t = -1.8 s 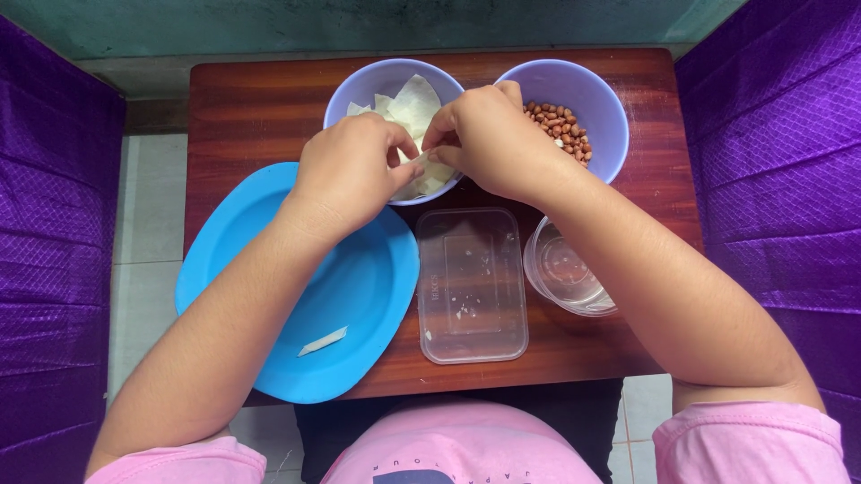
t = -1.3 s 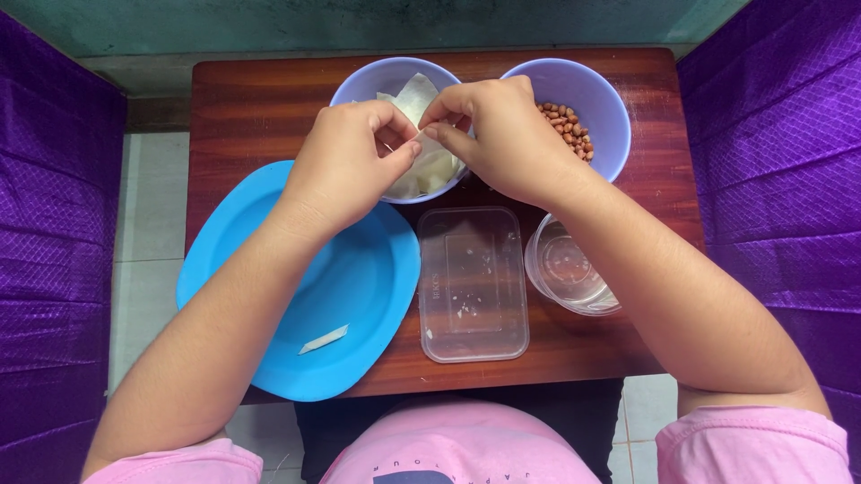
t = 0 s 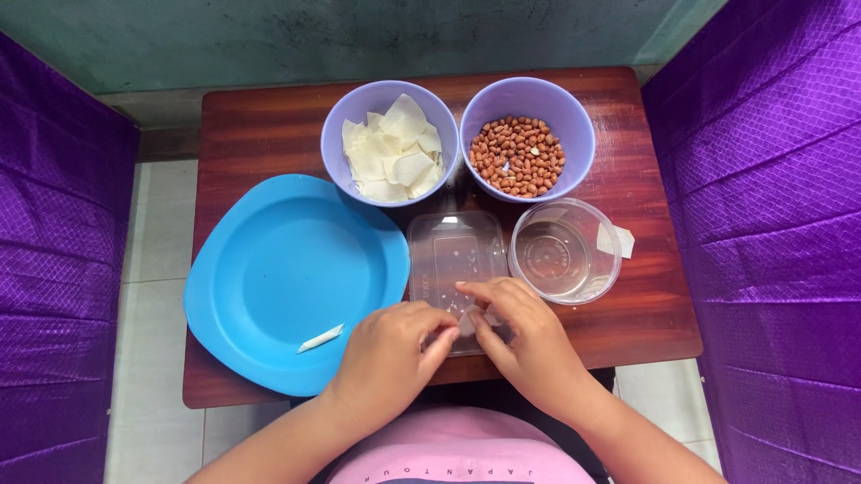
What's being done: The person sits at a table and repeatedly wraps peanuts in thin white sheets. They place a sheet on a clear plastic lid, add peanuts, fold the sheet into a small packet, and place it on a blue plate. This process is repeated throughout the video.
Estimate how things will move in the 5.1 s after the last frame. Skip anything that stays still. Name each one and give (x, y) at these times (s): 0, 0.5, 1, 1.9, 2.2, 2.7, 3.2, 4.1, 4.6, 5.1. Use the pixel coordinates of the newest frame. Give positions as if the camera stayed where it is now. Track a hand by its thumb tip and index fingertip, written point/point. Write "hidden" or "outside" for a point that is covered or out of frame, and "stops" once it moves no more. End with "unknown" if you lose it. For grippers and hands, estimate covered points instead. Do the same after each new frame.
thin white wrapper sheet: (465, 323) (464, 310) (461, 298) stops
left hand: (452, 334)/(454, 332) (447, 330)/(444, 320) (455, 330)/(457, 306) (495, 202)/(493, 197) (499, 167)/(497, 174) (489, 155)/(496, 165) (486, 156)/(494, 163) (497, 155)/(495, 155) (495, 260)/(511, 249) (456, 337)/(456, 307)
right hand: (473, 318)/(457, 288) (485, 313)/(463, 283) (468, 322)/(468, 310) (545, 197)/(542, 187) (522, 183)/(517, 179) (524, 172)/(517, 162) (530, 180)/(530, 171) (515, 166)/(522, 162) (503, 258)/(510, 249) (475, 321)/(476, 321)

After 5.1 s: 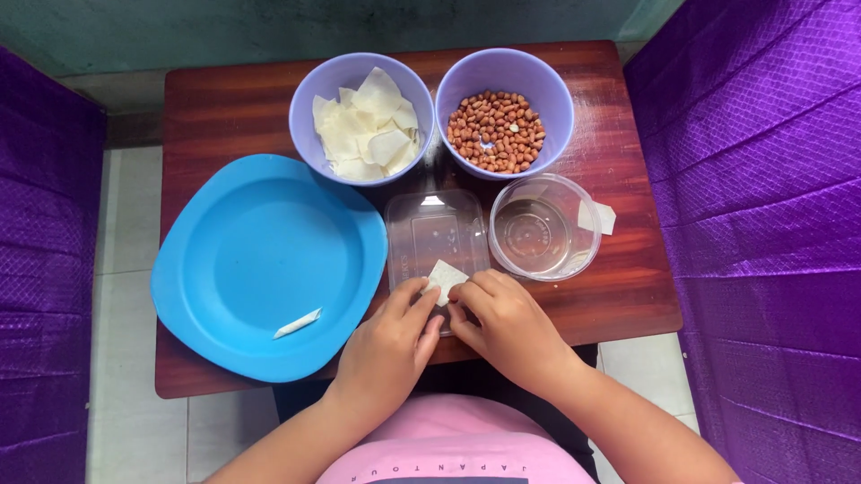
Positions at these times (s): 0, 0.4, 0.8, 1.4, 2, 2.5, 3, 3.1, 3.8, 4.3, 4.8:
left hand: (437, 321)/(436, 290) (431, 313)/(435, 291) (431, 310)/(434, 293) (431, 308)/(432, 287) (425, 308)/(431, 293) (429, 307)/(431, 293) stops
right hand: (456, 304)/(456, 303) (447, 300)/(449, 300) (448, 303)/(441, 290) (452, 309)/(441, 290) (442, 312)/(441, 290) (445, 308)/(439, 293) (447, 305)/(441, 292) stops

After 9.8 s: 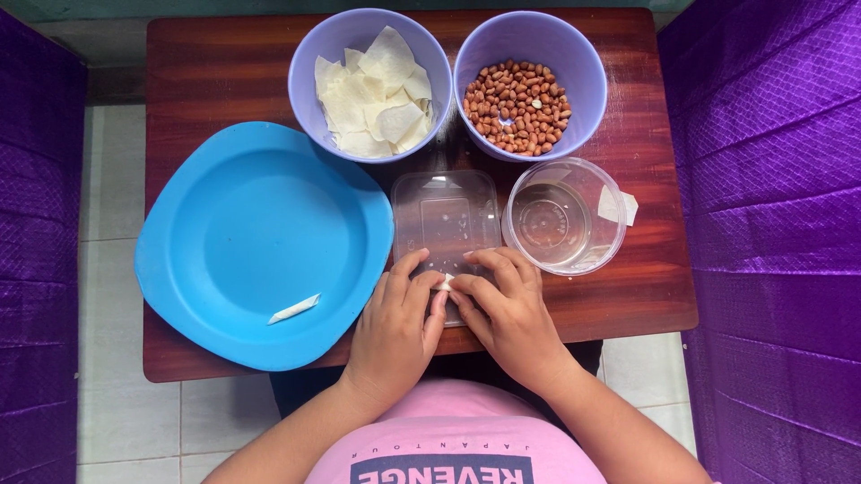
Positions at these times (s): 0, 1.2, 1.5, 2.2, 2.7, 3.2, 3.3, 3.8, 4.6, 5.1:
thin white wrapper sheet: (445, 282) (446, 284) (450, 284) (452, 284) (455, 290) (452, 294) (451, 299) (458, 303) (411, 329) (282, 333)
left hand: (442, 295)/(438, 278) (441, 293)/(443, 276) (440, 294)/(442, 283) (442, 291)/(443, 278) (447, 294)/(448, 279) (448, 305)/(450, 295) (449, 307)/(451, 298) (453, 312)/(457, 293) (405, 341)/(409, 323) (272, 340)/(275, 332)
right hand: (457, 293)/(457, 284) (459, 290)/(456, 280) (458, 290)/(454, 277) (461, 286)/(459, 278) (468, 295)/(460, 285) (465, 309)/(458, 290) (463, 315)/(455, 296) (463, 310)/(460, 298) (418, 334)/(412, 325) (288, 342)/(281, 334)

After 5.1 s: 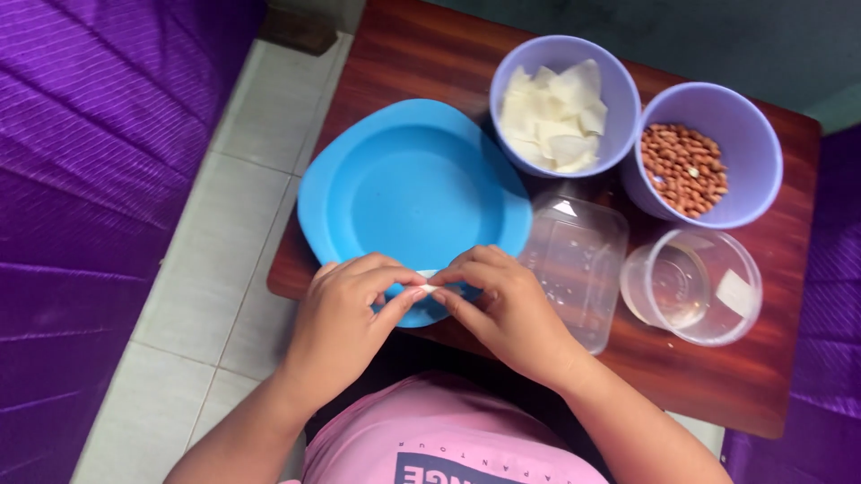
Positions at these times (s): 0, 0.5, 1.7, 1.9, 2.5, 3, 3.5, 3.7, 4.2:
thin white wrapper sheet: (428, 288) (406, 269) (409, 276) (410, 279) (419, 280) (426, 280) (436, 282) stops
left hand: (419, 290)/(422, 284) (398, 271)/(397, 266) (402, 281)/(397, 273) (409, 285)/(403, 275) (414, 282)/(412, 276) (417, 280)/(416, 275) (424, 281)/(423, 256) (474, 231)/(476, 207) (529, 117)/(527, 119)
right hand: (434, 297)/(431, 288) (412, 265)/(411, 267) (417, 279)/(416, 271) (421, 284)/(420, 274) (431, 288)/(425, 279) (430, 285)/(428, 277) (452, 273)/(450, 254) (526, 201)/(521, 189) (553, 130)/(556, 128)

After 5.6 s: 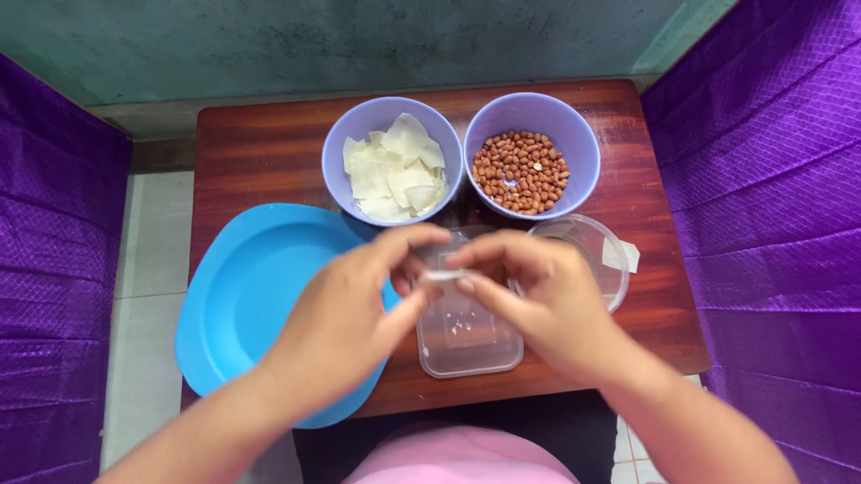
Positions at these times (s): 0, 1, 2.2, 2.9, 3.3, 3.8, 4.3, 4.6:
thin white wrapper sheet: (445, 276) (469, 322) stops
pinch of peanuts: hidden hidden hidden hidden hidden hidden (518, 272) (473, 341)
left hand: (433, 296)/(448, 242) (458, 359)/(453, 327) (497, 289)/(498, 270) (514, 179)/(516, 187) (506, 179)/(510, 184) (513, 175)/(508, 176) (511, 290)/(496, 287) (467, 370)/(467, 351)
right hand: (460, 283)/(453, 265) (484, 341)/(479, 323) (544, 276)/(538, 258) (549, 190)/(552, 185) (549, 182)/(556, 182) (541, 193)/(545, 185) (522, 290)/(530, 268) (480, 353)/(478, 340)

